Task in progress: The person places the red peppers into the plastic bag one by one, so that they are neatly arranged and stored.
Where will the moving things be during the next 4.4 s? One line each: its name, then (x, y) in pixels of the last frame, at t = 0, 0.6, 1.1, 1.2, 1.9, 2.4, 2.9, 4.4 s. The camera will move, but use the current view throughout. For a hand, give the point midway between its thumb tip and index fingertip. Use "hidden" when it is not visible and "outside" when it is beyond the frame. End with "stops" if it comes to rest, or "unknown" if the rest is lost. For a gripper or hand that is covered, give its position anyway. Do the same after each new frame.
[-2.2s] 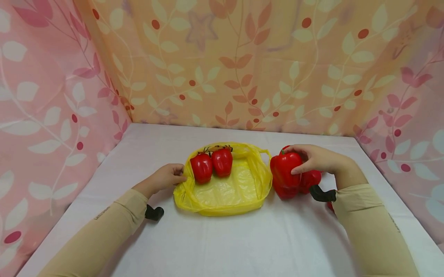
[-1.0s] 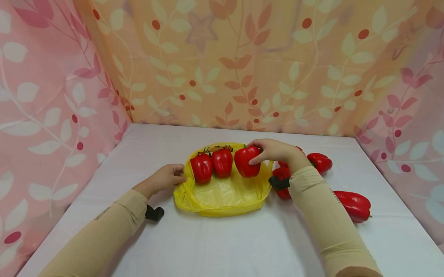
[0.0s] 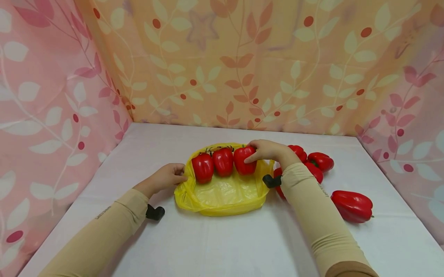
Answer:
right hand: (244, 156) (244, 156) (244, 154) (244, 155) (246, 155) (245, 156) (246, 154) (299, 157)

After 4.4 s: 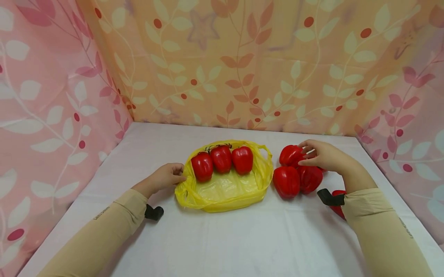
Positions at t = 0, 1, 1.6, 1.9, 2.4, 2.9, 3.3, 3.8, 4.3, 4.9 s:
red bell pepper: (310, 178) (310, 178) (308, 177) (307, 177) (309, 177) (310, 177) (312, 176) (313, 171) (307, 162) (286, 154)
right hand: (298, 156) (313, 175) (308, 178) (308, 179) (309, 179) (311, 177) (315, 177) (317, 172) (311, 162) (289, 154)

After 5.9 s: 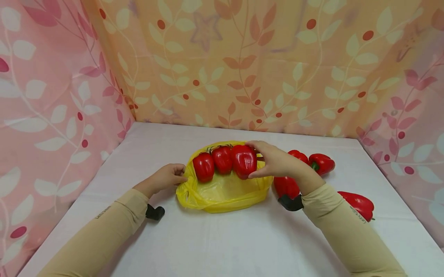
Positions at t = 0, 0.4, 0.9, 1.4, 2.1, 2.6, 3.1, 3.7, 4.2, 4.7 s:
red bell pepper: (243, 161) (230, 169) (221, 177) (216, 183) (211, 186) (209, 187) (210, 189) stops
right hand: (246, 160) (232, 167) (222, 176) (216, 184) (211, 188) (209, 189) (210, 191) (214, 184) (230, 169) (256, 161)

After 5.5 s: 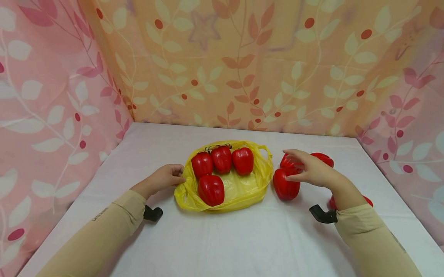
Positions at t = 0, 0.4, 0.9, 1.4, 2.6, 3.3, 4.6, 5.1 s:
red bell pepper: (286, 184) (286, 184) (286, 184) (287, 187) (285, 186) (285, 184) (267, 164) (247, 165)
right hand: (284, 166) (291, 171) (293, 177) (289, 182) (287, 185) (288, 184) (268, 164) (248, 164)

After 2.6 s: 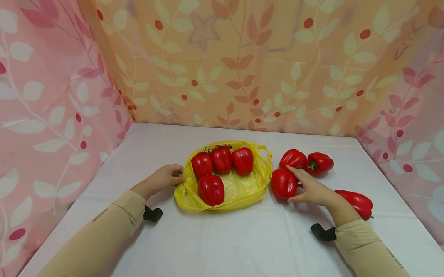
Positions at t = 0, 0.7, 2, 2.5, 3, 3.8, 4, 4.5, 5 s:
red bell pepper: (284, 185) (284, 183) (265, 163) (246, 164) (237, 171) (230, 180) (229, 182) (228, 185) (228, 186)
right hand: (287, 185) (288, 184) (267, 163) (248, 164) (239, 171) (231, 180) (231, 182) stops

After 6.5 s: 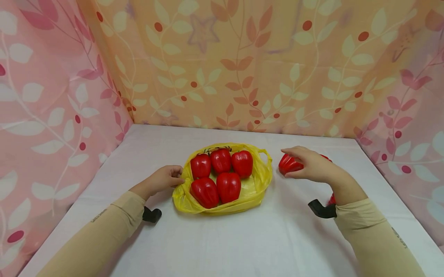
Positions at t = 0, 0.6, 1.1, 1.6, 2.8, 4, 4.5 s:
long red bell pepper: (334, 202) (334, 202) (334, 202) (334, 202) (343, 202) (335, 193) (335, 194)
right hand: (284, 164) (315, 172) (336, 187) (347, 199) (343, 196) (339, 192) (334, 193)

